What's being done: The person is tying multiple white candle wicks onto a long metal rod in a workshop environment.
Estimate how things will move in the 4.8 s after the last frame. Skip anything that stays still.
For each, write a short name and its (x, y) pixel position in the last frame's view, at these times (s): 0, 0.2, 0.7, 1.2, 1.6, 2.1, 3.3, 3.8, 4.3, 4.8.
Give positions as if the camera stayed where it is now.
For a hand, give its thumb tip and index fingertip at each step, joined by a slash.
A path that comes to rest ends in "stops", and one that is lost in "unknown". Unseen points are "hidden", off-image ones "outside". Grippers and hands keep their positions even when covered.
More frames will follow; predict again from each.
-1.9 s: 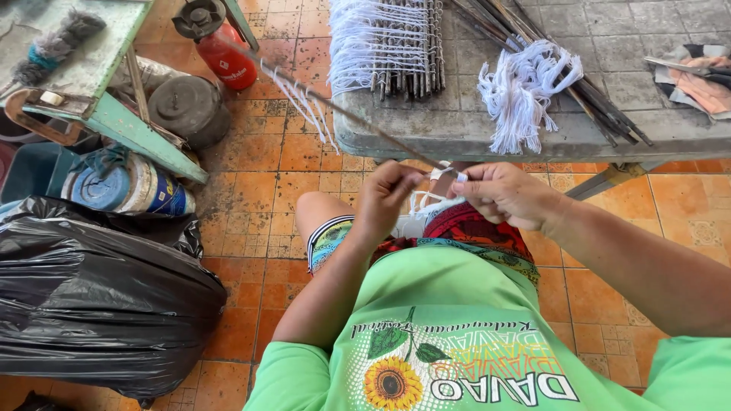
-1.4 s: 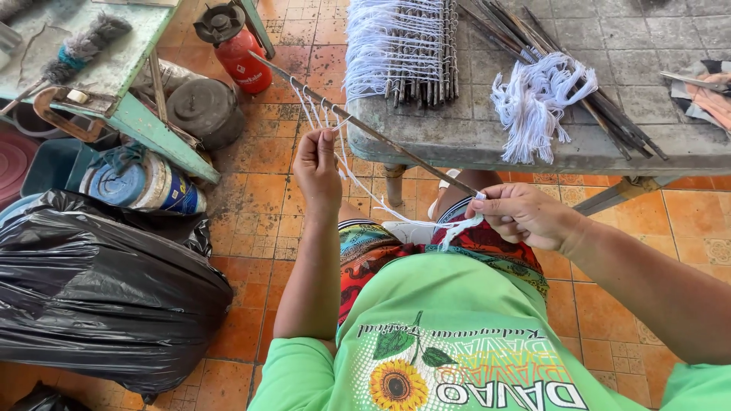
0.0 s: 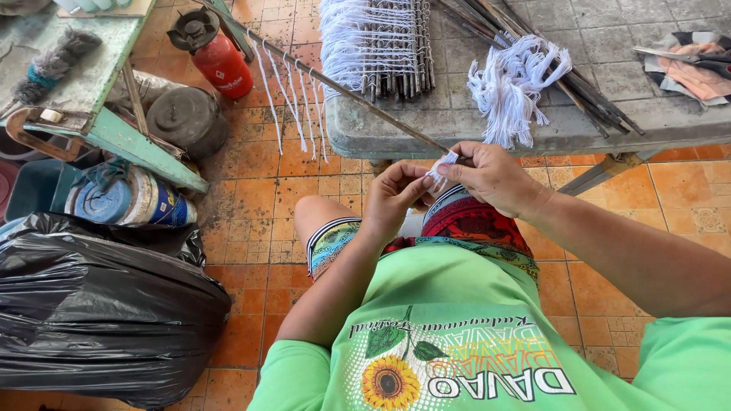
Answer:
long metal rod with white wicks: (348, 94) (340, 97) (329, 116) (345, 94) (313, 114) (313, 125) (312, 137) (336, 104) (314, 119) (313, 139)
left hand: (432, 182)/(431, 171) (423, 175)/(424, 169) (309, 127)/(312, 132) (306, 187)/(309, 176) (408, 188)/(411, 179) (399, 178)/(398, 174) (303, 145)/(304, 153) (318, 216)/(324, 209) (407, 182)/(405, 180) (323, 165)/(334, 161)
right hand: (433, 166)/(431, 162) (437, 171)/(437, 170) (447, 185)/(448, 186) (462, 174)/(464, 174) (445, 184)/(446, 184) (427, 188)/(430, 188) (419, 199)/(421, 196) (435, 184)/(436, 181) (423, 183)/(420, 189) (426, 192)/(423, 200)

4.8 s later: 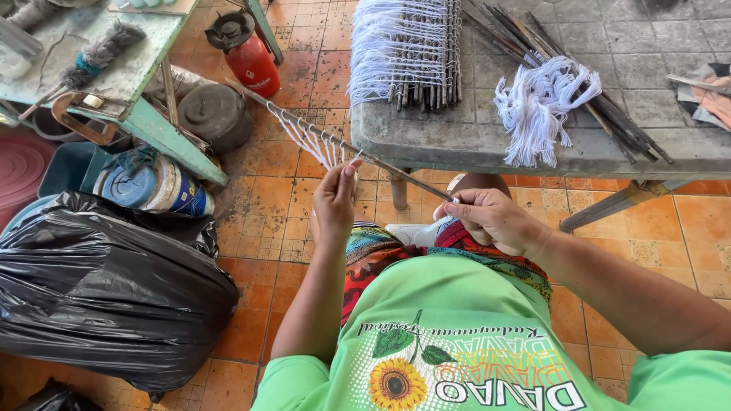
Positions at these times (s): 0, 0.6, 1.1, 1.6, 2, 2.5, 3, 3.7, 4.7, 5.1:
long metal rod with white wicks: (343, 144) (341, 127) (346, 111) (341, 128) (352, 117) (337, 102) (333, 119) (353, 97) (336, 110) (328, 112)
left hand: (349, 170)/(360, 167) (404, 205)/(412, 205) (437, 203)/(436, 196) (353, 152)/(355, 154) (343, 226)/(332, 231) (427, 196)/(438, 181) (412, 180)/(414, 178) (366, 210)/(368, 212) (432, 196)/(432, 189) (437, 199)/(435, 194)
right hand: (449, 204)/(445, 213) (456, 194)/(448, 187) (441, 192)/(442, 189) (447, 204)/(449, 205) (457, 195)/(457, 196) (449, 188)/(444, 188) (438, 195)/(440, 195) (471, 183)/(459, 180) (438, 189)/(437, 186) (445, 193)/(443, 187)

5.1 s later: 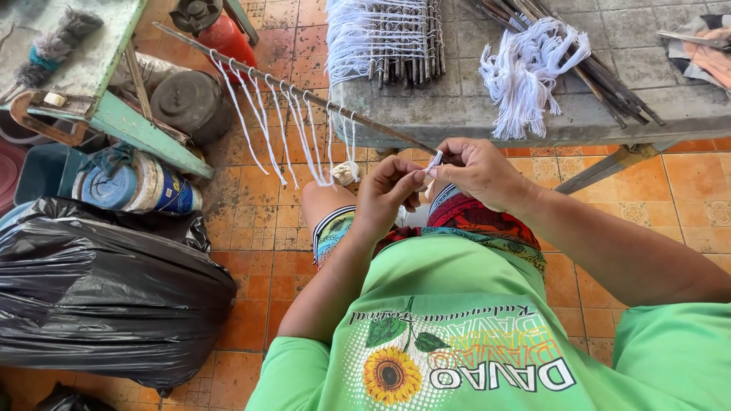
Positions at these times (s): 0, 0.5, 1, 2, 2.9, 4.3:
long metal rod with white wicks: (299, 92) (298, 104) (301, 107) (305, 91) (312, 102) (293, 128)
left hand: (423, 177)/(421, 172) (403, 163)/(409, 163) (407, 175)/(412, 172) (410, 166)/(413, 170) (351, 154)/(356, 156) (364, 167)/(372, 161)
right hand: (431, 170)/(429, 164) (431, 177)/(430, 171) (422, 172)/(418, 169) (424, 176)/(427, 170) (428, 176)/(432, 172) (428, 175)/(418, 175)

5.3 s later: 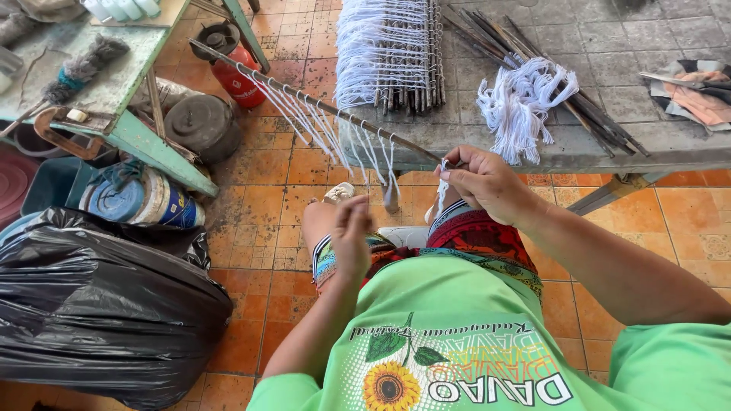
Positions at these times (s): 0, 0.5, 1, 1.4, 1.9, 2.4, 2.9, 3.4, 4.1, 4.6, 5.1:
long metal rod with white wicks: (320, 105) (316, 111) (304, 130) (307, 140) (311, 109) (302, 117) (311, 117) (324, 99) (321, 97) (306, 12) (409, 3)
left hand: (351, 207)/(356, 198) (417, 195)/(423, 185) (403, 183)/(404, 182) (368, 181)/(367, 182) (384, 240)/(387, 235) (428, 193)/(425, 182) (402, 186)/(404, 184) (385, 247)/(381, 247) (385, 160)/(391, 166) (322, 72)/(320, 79) (405, 56)/(399, 59)
right hand: (446, 177)/(440, 170) (438, 183)/(432, 174) (423, 193)/(425, 191) (426, 194)/(428, 195) (440, 177)/(439, 178) (429, 186)/(430, 181) (430, 189)/(426, 180) (458, 152)/(435, 145) (396, 176)/(392, 150) (402, 195)/(400, 198) (401, 193)/(399, 196)

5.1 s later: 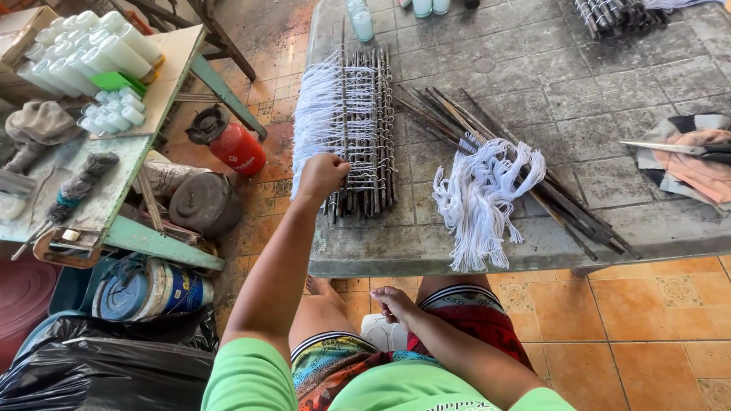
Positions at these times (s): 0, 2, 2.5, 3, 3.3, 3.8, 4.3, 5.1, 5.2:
long metal rod with white wicks: hidden hidden hidden hidden (518, 175) (514, 145) (255, 336) (270, 306) (271, 310)
right hand: (372, 295)/(373, 294) (392, 299)/(387, 296) (554, 189)/(557, 183) (548, 188)/(554, 183) (546, 195)/(549, 193) (567, 192)/(568, 181) (398, 381)/(375, 358) (422, 358)/(414, 339) (415, 357)/(412, 343)

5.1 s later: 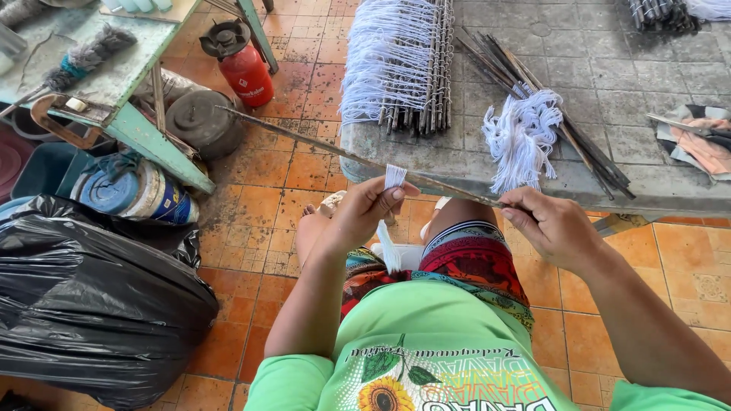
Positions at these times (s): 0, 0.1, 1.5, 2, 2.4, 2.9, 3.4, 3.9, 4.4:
long metal rod with white wicks: (365, 161) (366, 165) (350, 163) (344, 184) (342, 186) (367, 120) (316, 99) (329, 157) (342, 173)
left hand: (403, 193)/(415, 196) (411, 197)/(424, 202) (335, 181)/(333, 174) (265, 154)/(265, 157) (246, 148)/(248, 152) (310, 202)/(307, 199) (417, 209)/(416, 195) (315, 159)/(319, 165) (256, 152)/(260, 154)
right hand: (505, 216)/(500, 201) (500, 214)/(495, 205) (439, 235)/(437, 238) (428, 250)/(427, 251) (426, 249)/(426, 252) (445, 212)/(442, 210) (421, 199)/(420, 200) (426, 222)/(427, 224) (436, 231)/(435, 236)

